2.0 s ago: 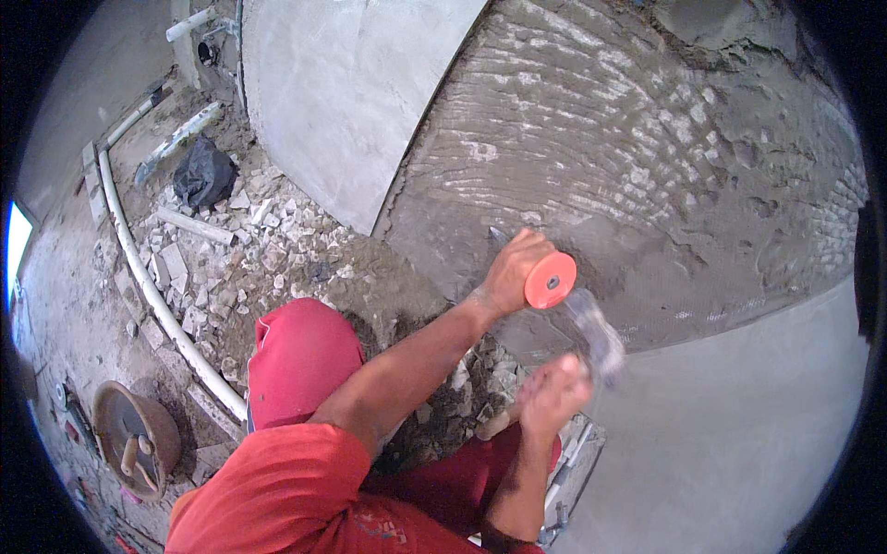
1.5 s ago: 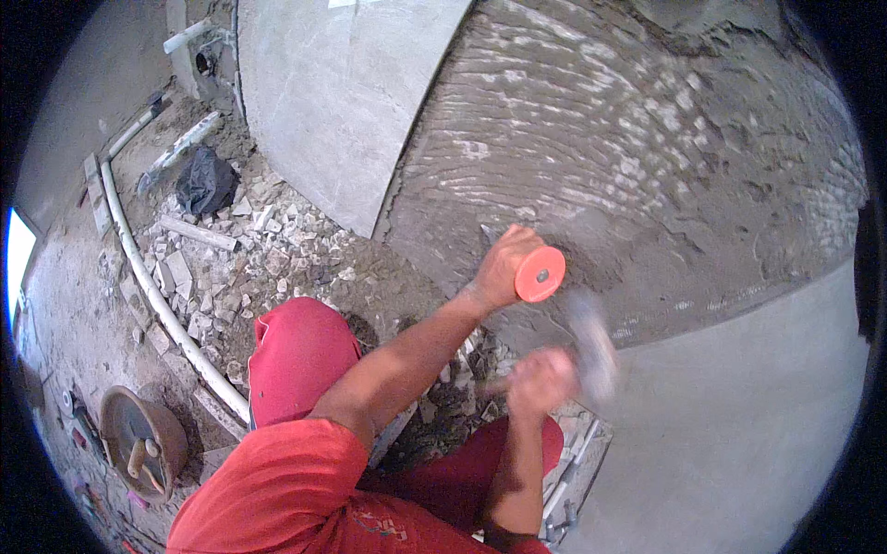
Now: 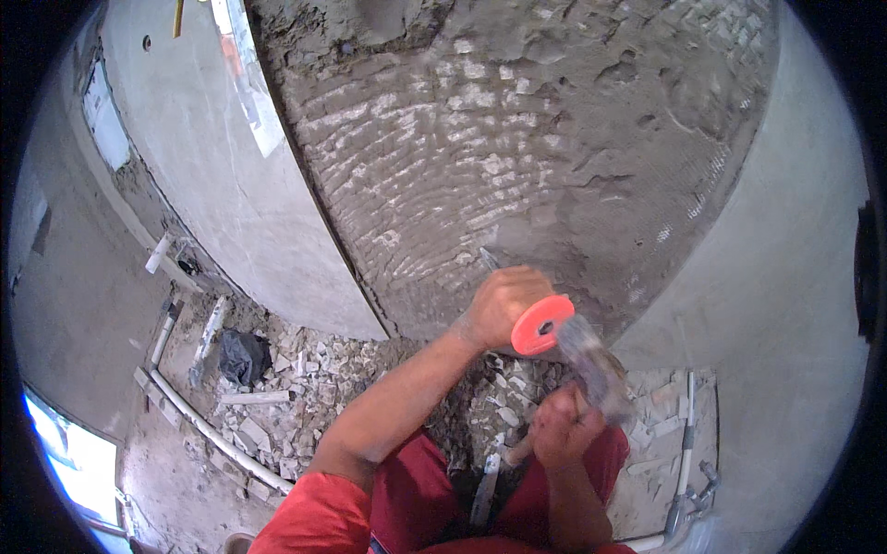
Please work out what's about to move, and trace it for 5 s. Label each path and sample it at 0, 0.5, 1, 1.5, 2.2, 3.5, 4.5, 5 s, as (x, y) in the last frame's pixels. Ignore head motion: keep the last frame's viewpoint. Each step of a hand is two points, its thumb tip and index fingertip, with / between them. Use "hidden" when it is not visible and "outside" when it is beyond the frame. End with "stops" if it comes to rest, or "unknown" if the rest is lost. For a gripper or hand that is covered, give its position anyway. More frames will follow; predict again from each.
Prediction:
chisel with orange hand guard: (532, 312) (539, 309) (546, 323) (547, 312) (515, 297) (506, 304) (488, 295) (523, 307)
hammer with wooden handle: (582, 386) (601, 435) (624, 406) (638, 417) (605, 381) (591, 408) (538, 359) (623, 405)
left hand: (552, 328)/(554, 306) (557, 316)/(555, 300) (563, 325)/(560, 316) (564, 307)/(556, 303) (530, 302)/(526, 288) (522, 313)/(509, 300) (505, 305)/(495, 290) (536, 310)/(526, 295)
right hand: (564, 412)/(563, 409) (569, 410)/(559, 420) (606, 408)/(594, 414) (611, 407)/(589, 416) (589, 382)/(573, 399) (567, 420)/(560, 414) (528, 368)/(528, 387) (625, 432)/(589, 409)

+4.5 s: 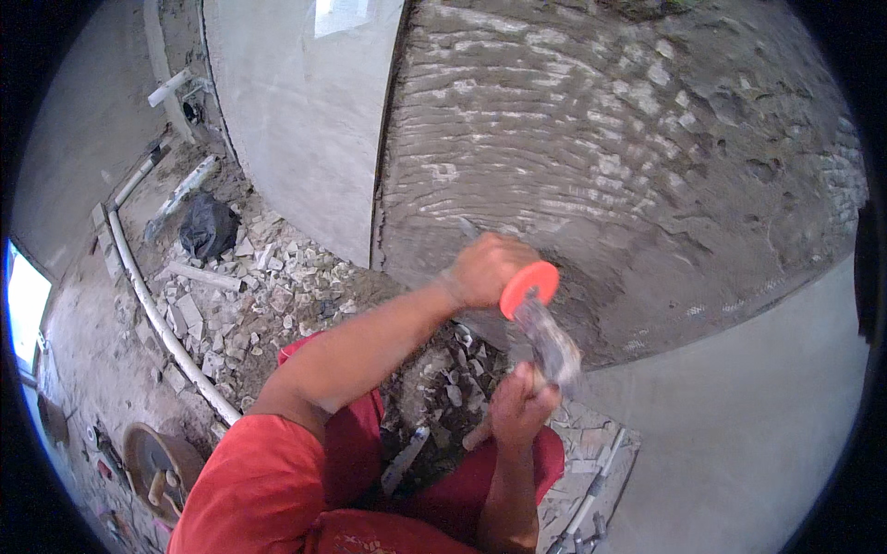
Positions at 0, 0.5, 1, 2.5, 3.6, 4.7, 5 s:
chisel with orange hand guard: (517, 280) (557, 314) (564, 298) (528, 285) (425, 313) (439, 336) (445, 343)
hammer with wooden handle: (538, 367) (606, 448) (585, 440) (551, 376) (415, 397) (443, 415) (443, 410)
left hand: (529, 298)/(527, 279) (567, 322)/(567, 304) (575, 307)/(569, 291) (536, 295)/(533, 281) (421, 321)/(427, 314) (435, 349)/(437, 339) (441, 359)/(443, 347)
right hand: (526, 373)/(513, 389) (600, 474)/(571, 438) (580, 438)/(555, 428) (547, 384)/(525, 394) (401, 388)/(411, 389) (425, 389)/(429, 395) (424, 386)/(427, 398)

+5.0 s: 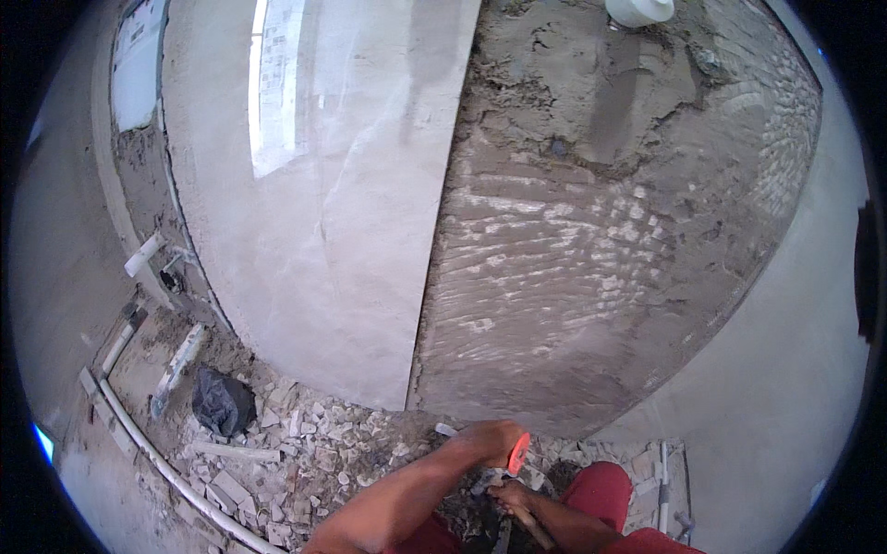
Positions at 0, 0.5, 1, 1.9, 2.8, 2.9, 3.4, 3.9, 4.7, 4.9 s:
chisel with orange hand guard: (510, 450) (520, 453) (503, 451) (603, 434) (643, 383) (645, 380) (649, 367) (647, 353) (628, 344) (636, 360)
hammer with wooden handle: (513, 501) (514, 502) (488, 499) (510, 511) (694, 435) (725, 458) (745, 444) (698, 388) (694, 383) (752, 403)
left hand: (513, 463)/(509, 453) (509, 462)/(510, 456) (494, 461)/(495, 453) (611, 445)/(615, 430) (657, 384)/(656, 370) (660, 381)/(656, 367) (666, 367)/(660, 352) (665, 355)/(661, 345) (645, 346)/(638, 336) (646, 364)/(642, 352)
right hand: (488, 489)/(495, 498) (485, 490)/(491, 494) (470, 491)/(478, 496) (511, 467)/(510, 465) (686, 451)/(678, 458) (703, 472)/(695, 459) (728, 443)/(713, 438) (697, 402)/(694, 419) (698, 391)/(689, 410) (755, 411)/(730, 414)

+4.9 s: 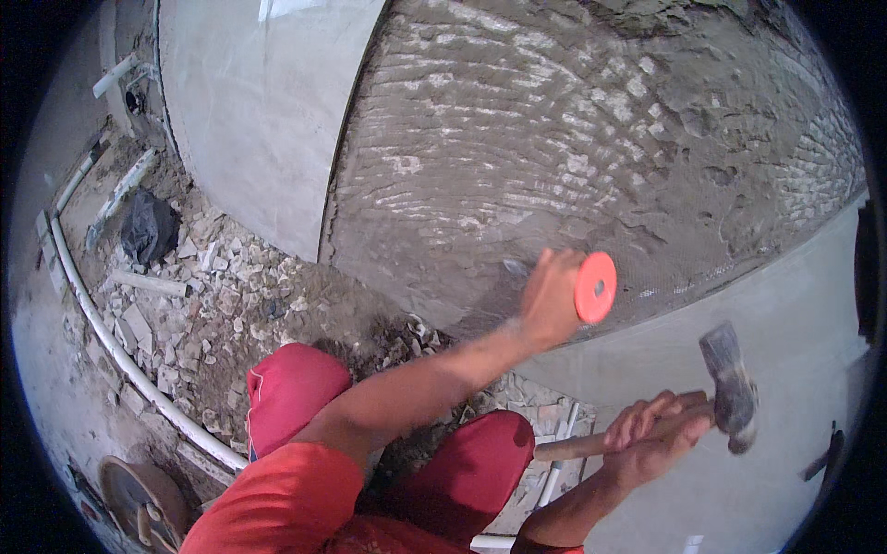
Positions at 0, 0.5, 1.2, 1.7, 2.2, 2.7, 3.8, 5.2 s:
chisel with orange hand guard: (582, 284) (595, 322) (602, 306) (605, 301) (594, 292) (591, 296) (606, 310) (601, 311)
hammer with wooden handle: (701, 409) (676, 476) (670, 437) (675, 426) (635, 367) (662, 378) (691, 488) (675, 490)
left hand: (593, 295)/(592, 278) (612, 330)/(616, 312) (615, 316)/(617, 294) (619, 307)/(617, 292) (611, 300)/(610, 282) (602, 302)/(602, 286) (621, 316)/(622, 302) (603, 314)/(607, 299)
right hand: (702, 421)/(671, 407) (682, 477)/(671, 444) (647, 444)/(646, 422) (657, 424)/(633, 422) (623, 384)/(619, 394) (658, 378)/(636, 393) (619, 485)/(628, 459) (601, 467)/(595, 452)

